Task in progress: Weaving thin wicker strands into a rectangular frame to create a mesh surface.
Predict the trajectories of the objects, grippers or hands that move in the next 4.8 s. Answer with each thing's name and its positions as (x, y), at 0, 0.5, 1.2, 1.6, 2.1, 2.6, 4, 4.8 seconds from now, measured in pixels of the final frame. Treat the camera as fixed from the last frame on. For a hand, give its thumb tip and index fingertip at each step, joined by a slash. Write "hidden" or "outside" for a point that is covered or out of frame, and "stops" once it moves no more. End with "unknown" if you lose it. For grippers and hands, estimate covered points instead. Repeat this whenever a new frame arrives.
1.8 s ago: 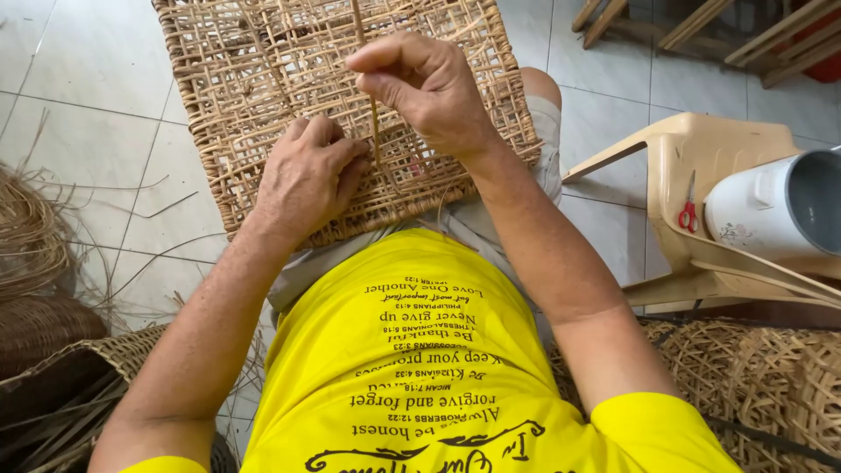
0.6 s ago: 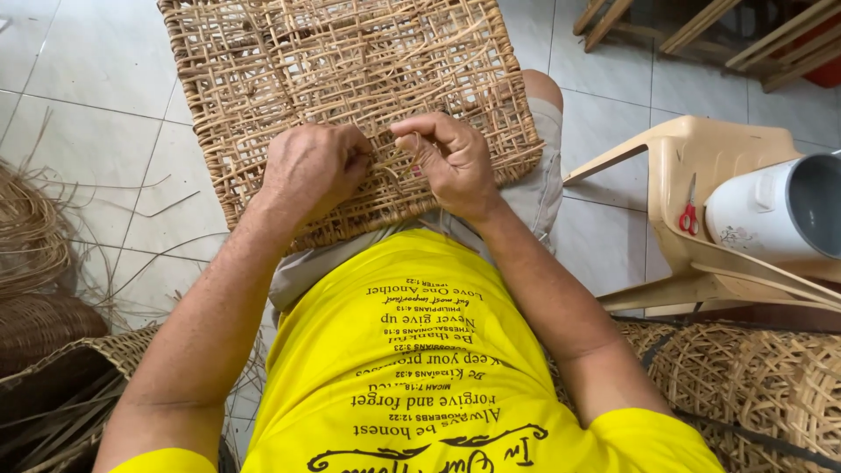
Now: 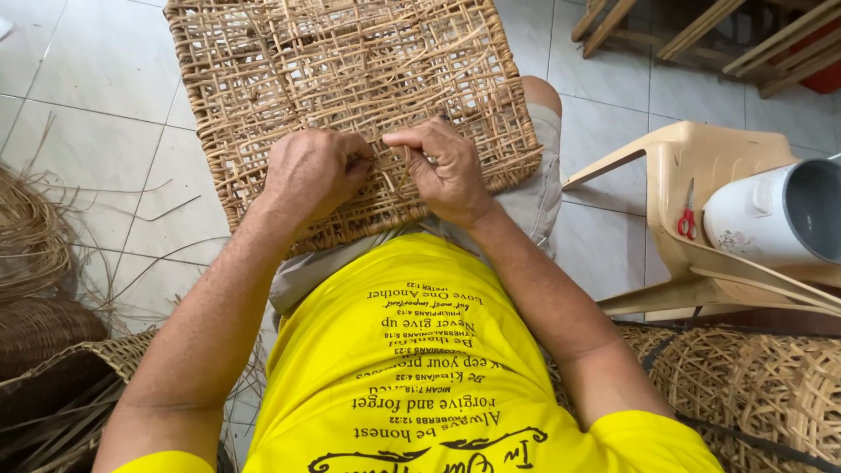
thin wicker strand: (382, 147) (390, 203) (391, 194) (385, 187) (384, 183) (386, 181) (318, 87) (323, 30)
left hand: (360, 165)/(362, 164) (360, 167)/(365, 164) (361, 168)/(366, 160) (364, 156)/(361, 151) (355, 149)/(352, 157) (361, 157)/(353, 168) outside (352, 127)/(347, 115)
right hand: (396, 143)/(382, 141) (400, 191)/(379, 194) (400, 178)/(376, 182) (390, 201)/(372, 206) (394, 202)/(377, 208) (393, 211)/(381, 214) (391, 177)/(377, 159) (378, 197)/(375, 151)

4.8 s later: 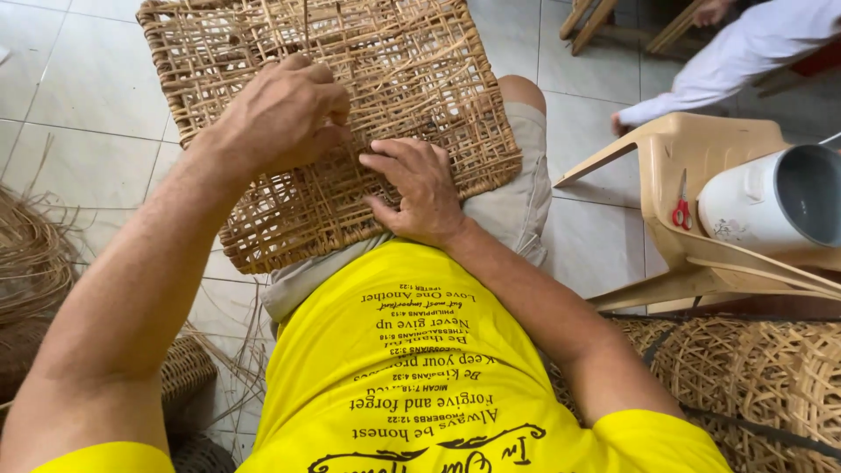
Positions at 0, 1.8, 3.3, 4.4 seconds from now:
thin wicker strand: (306, 39) (327, 71) (388, 122) (389, 116)
left hand: (340, 133)/(334, 121) (306, 15)/(298, 24) (341, 167)/(344, 150) (341, 169)/(353, 145)
right hand: (369, 200)/(364, 155) (356, 110)/(335, 56) (380, 107)/(368, 98) (380, 99)/(371, 102)

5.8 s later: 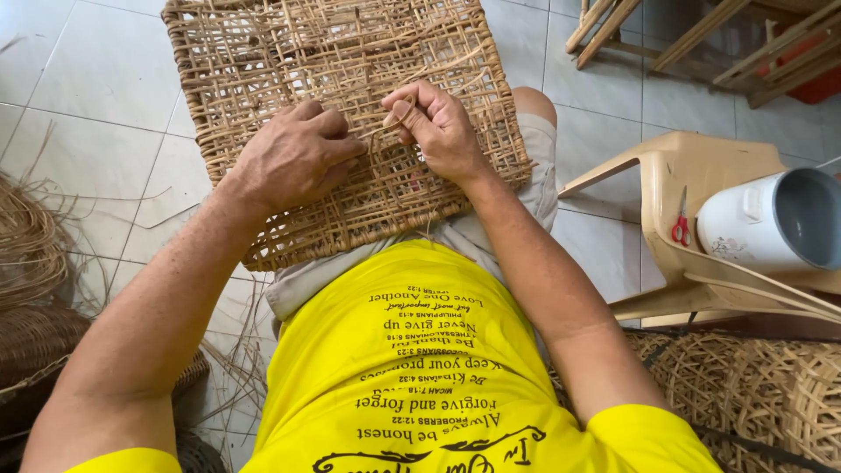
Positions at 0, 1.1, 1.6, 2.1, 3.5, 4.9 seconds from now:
thin wicker strand: (398, 118) (382, 115) (379, 161) (380, 119) (375, 121) (379, 130)
left hand: (355, 166)/(360, 146) (356, 158)/(363, 137) (352, 161)/(350, 149) (358, 165)/(357, 149) (360, 147)/(362, 146) (368, 148)/(363, 139)
right hand: (394, 105)/(386, 109) (378, 114)/(370, 118) (384, 143)/(370, 147) (375, 113)/(370, 112) stops

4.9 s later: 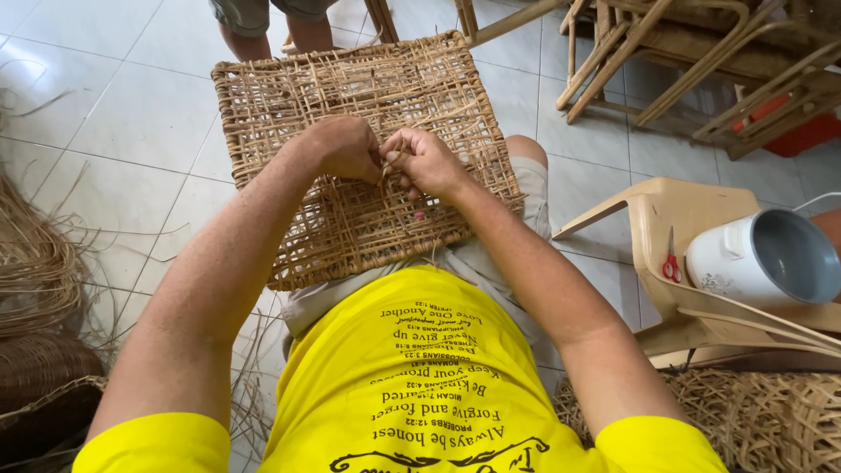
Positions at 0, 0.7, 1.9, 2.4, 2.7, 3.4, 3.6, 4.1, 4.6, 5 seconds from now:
thin wicker strand: (388, 167) (385, 189) (387, 207) (385, 195) (386, 179) (367, 160) (368, 163) (380, 175) (384, 191) (385, 216)
left hand: (377, 183)/(373, 175) (373, 183)/(370, 180) (374, 180)/(364, 190) (382, 177)/(358, 185) (367, 175)/(361, 171) (347, 154)/(343, 150) (339, 145)/(345, 143) (346, 206)/(380, 179) (363, 233)/(388, 204) (344, 181)/(361, 174)
right hand: (388, 154)/(383, 151) (394, 173)/(375, 177) (389, 187)/(374, 188) (388, 183)/(379, 180) (384, 177)/(383, 176) (381, 183)/(377, 179) (380, 184)/(377, 179) (381, 181)/(374, 176) (378, 195)/(368, 174) (386, 203)/(374, 192)

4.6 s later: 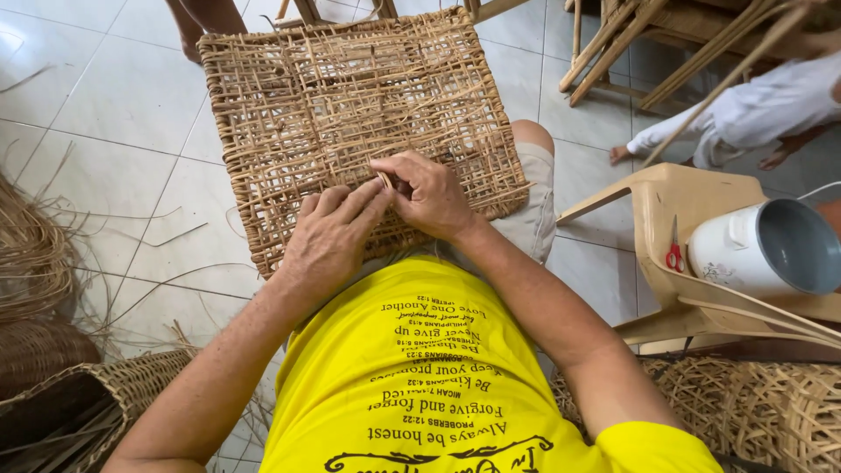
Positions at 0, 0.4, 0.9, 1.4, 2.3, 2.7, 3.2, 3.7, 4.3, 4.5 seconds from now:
thin wicker strand: (385, 181) (386, 208) (376, 152) (386, 150) (392, 196) (394, 183) (403, 166) (387, 149) stops
left hand: (364, 226)/(390, 196) (344, 171)/(361, 163) (359, 186)/(370, 161) (358, 179)/(380, 165) (350, 165)/(363, 171) (355, 164)/(365, 173) (360, 171)/(366, 170) stops
right hand: (379, 185)/(369, 163) (387, 194)/(375, 183) (387, 172)/(378, 160) (380, 150)/(365, 131) (406, 187)/(389, 187) (402, 172)/(391, 171) (404, 153)/(396, 157) (389, 136)/(384, 146) (386, 149)/(382, 159) (380, 139)/(382, 148)

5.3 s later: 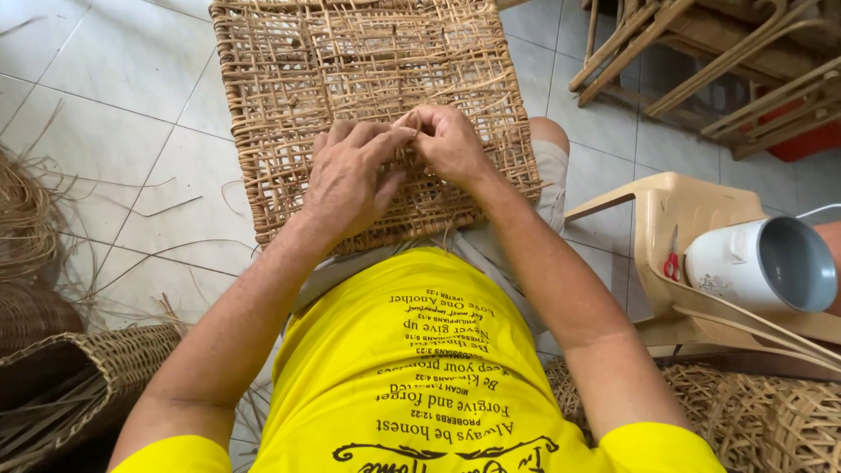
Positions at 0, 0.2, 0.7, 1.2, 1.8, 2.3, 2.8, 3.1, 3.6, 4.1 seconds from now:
thin wicker strand: (415, 126) (422, 153) (405, 162) (403, 135) (406, 129) (417, 138) (400, 167) (399, 181) (398, 183) (407, 164)
left hand: (397, 180)/(408, 140) (404, 191)/(413, 167) (405, 215)/(421, 181) (371, 159)/(373, 119) (353, 166)/(347, 132) (363, 182)/(362, 152) (370, 171)/(375, 147) (387, 159)/(394, 136) (394, 154)/(386, 146) (382, 164)/(385, 152)
right hand: (394, 130)/(394, 138) (401, 142)/(394, 143) (409, 151)/(399, 148) (398, 124)/(399, 132) (403, 115)/(400, 122) (407, 139)/(405, 134) (403, 156)/(399, 164) (408, 168)/(398, 163) (412, 178)/(402, 172) (419, 156)/(407, 154)

